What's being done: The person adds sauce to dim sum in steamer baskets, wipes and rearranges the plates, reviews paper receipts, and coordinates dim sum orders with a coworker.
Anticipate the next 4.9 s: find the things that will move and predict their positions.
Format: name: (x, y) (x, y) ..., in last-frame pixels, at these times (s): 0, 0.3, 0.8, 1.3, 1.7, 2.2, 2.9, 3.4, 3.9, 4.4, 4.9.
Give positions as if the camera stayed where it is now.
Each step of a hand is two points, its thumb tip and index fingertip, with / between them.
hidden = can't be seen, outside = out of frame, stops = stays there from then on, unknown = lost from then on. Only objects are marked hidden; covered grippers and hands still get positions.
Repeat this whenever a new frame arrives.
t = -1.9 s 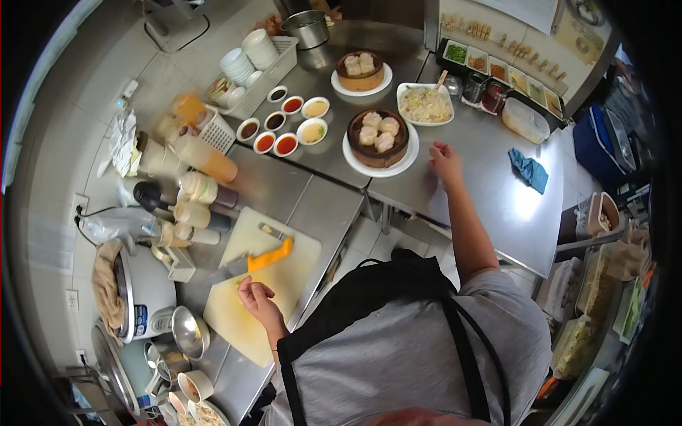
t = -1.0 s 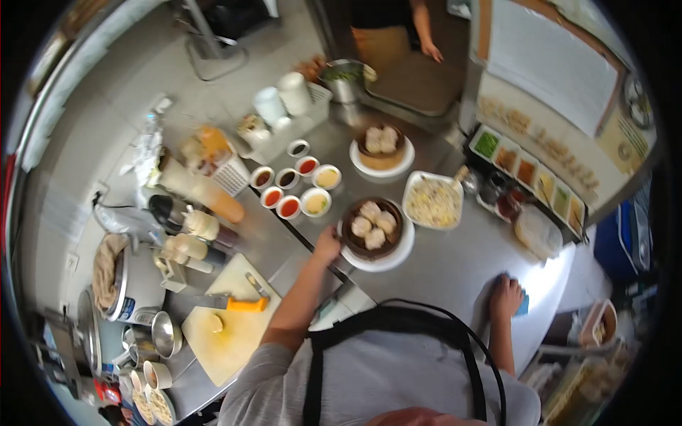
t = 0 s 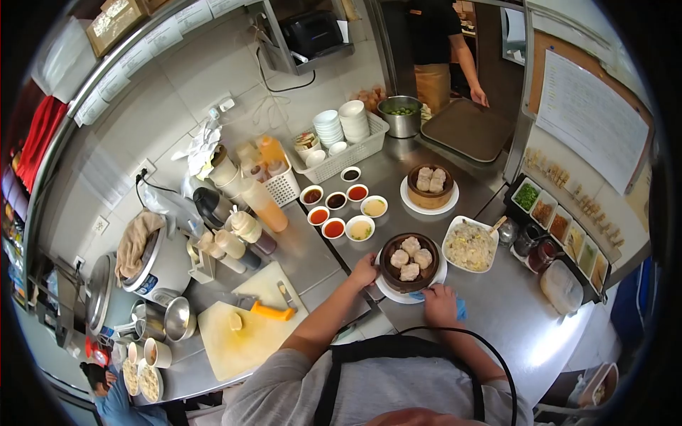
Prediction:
blue cleaning cloth: (450, 306) (444, 306) (439, 306) (443, 306) (452, 305) (478, 311) (500, 311) stops
wooden clothespin: (498, 224) (498, 224) (498, 224) (498, 224) (498, 224) (498, 224) (498, 224) (498, 223) (468, 180) (465, 181) (484, 122)
right hand: (426, 299)/(424, 295) (422, 305)/(417, 299) (416, 307)/(410, 300) (417, 303)/(412, 299) (433, 302)/(427, 296) (476, 310)/(473, 304) (511, 299)/(510, 292) (501, 217)/(505, 219) (477, 178)/(477, 180) (471, 185)/(467, 188) (454, 216)/(453, 220)

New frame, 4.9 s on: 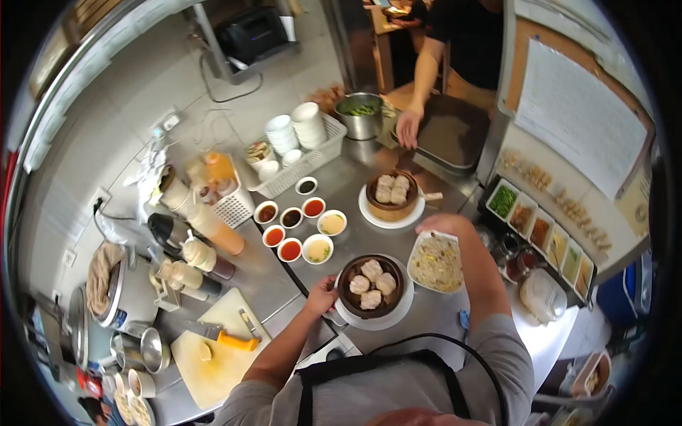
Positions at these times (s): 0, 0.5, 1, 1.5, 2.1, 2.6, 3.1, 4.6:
square white bowl of fried rice: (437, 262) (455, 287) (460, 290) (461, 289) (462, 291) (448, 285) stops
brown serving tray: (448, 131) (448, 131) (448, 131) (448, 131) (448, 131) (448, 131) (448, 131) (422, 134)
right hand: (422, 229)/(421, 232) (440, 258)/(437, 260) (449, 259)/(444, 261) (449, 259)/(445, 261) (450, 257)/(444, 257) (500, 206)/(493, 203) (547, 189)/(551, 182) (424, 180)/(434, 164)

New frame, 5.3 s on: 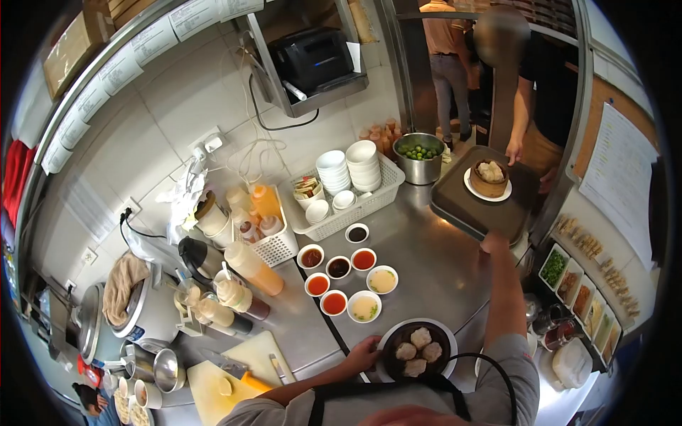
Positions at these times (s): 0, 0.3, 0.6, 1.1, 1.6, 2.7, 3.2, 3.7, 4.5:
brown serving tray: (483, 196) (478, 206) (472, 212) (466, 214) (473, 218) stops
short paper receipt: hidden hidden outside (306, 10) (222, 70) (312, 225) (328, 240) (331, 239) (336, 241)
long paper receipt: (241, 6) (241, 6) (241, 6) (241, 6) hidden (382, 233) (395, 248) stops
left hand: (381, 352)/(383, 341) (377, 342)/(382, 331) (309, 63)/(311, 65) (297, 15)/(292, 15) (218, 83)/(216, 81) (318, 243)/(320, 233) (334, 254)/(335, 246) (335, 255)/(334, 246) (337, 256)/(339, 250)
right hand: (485, 242)/(489, 239) (479, 254)/(479, 254) (475, 264)/(476, 263) (472, 273)/(477, 269) (296, 30)/(306, 32) (389, 249)/(392, 244) (400, 264)/(404, 259) stops

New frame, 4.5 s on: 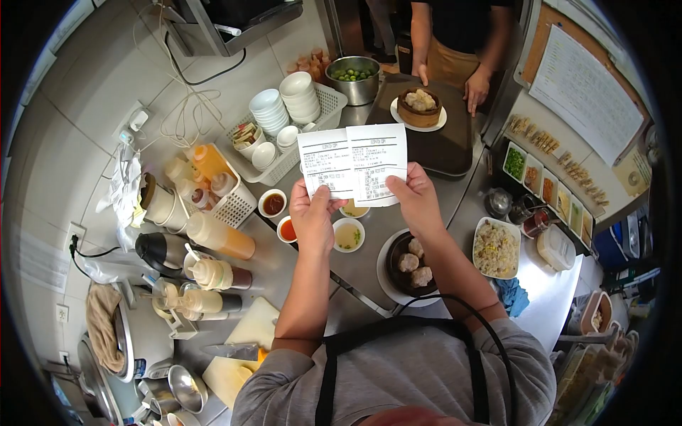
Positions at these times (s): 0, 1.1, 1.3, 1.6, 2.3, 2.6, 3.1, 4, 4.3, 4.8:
short paper receipt: (326, 163) (335, 176) (336, 174) (339, 175) (375, 153) outside outside hidden hidden hidden
long paper receipt: (378, 164) (383, 168) (384, 167) (386, 166) (410, 146) (426, 123) (411, 121) (219, 22) (146, 10) (124, 48)
left hand: (322, 183)/(321, 177) (331, 185)/(330, 178) (334, 185)/(332, 178) (335, 185)/(334, 178) (357, 166)/(355, 158) outside outside (131, 90)/(110, 72) (125, 49)/(131, 37) (126, 48)/(133, 43)
right hand: (389, 178)/(390, 169) (394, 179)/(394, 172) (394, 179)/(395, 172) (396, 177)/(397, 170) (419, 165)/(417, 151) (435, 143)/(433, 125) (423, 138)/(422, 119) outside outside outside

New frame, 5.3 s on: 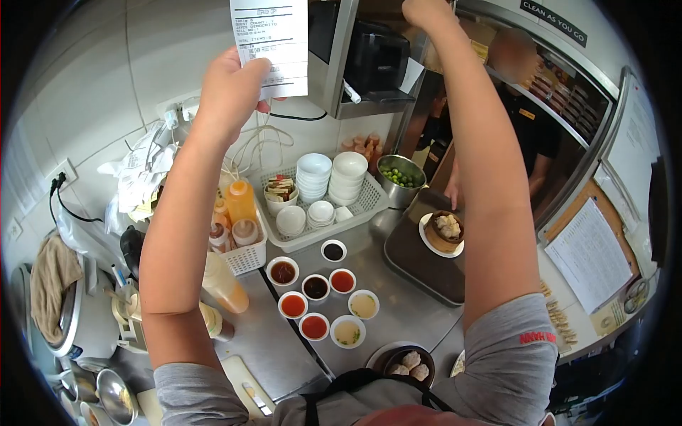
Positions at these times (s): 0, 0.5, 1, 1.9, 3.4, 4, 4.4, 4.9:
dark dim sum steamer basket on white plate: (404, 367) (404, 367) (404, 367) (404, 367) (414, 309) (417, 311) stops
long paper receipt: (271, 47) (330, 24) hidden hidden hidden hidden hidden hidden
left hand: (271, 59)/(275, 57) (353, 11)/(344, 20) outside (466, 344)/(489, 298) (402, 313)/(381, 303) (400, 332)/(388, 316) stops
right hand: (416, 0)/outside (445, 52)/(436, 19) (560, 279)/(561, 248) (540, 379)/(547, 357) (434, 326)/(433, 333) (460, 269)/(478, 252) (450, 277)/(454, 264) (454, 280)/(465, 261)

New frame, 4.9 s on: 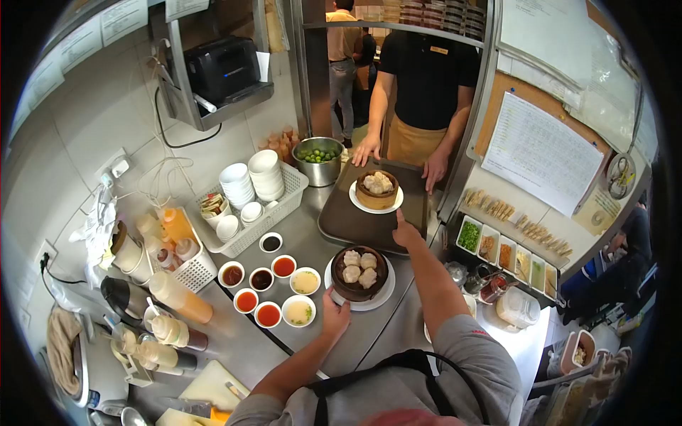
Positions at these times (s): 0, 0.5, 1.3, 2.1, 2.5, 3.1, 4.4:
right hand: (395, 232)/(402, 210) (400, 227)/(407, 200) (382, 230)/(389, 218) (382, 231)/(393, 211) (388, 214)/(396, 191) (386, 217)/(384, 189) (428, 241)/(434, 228)

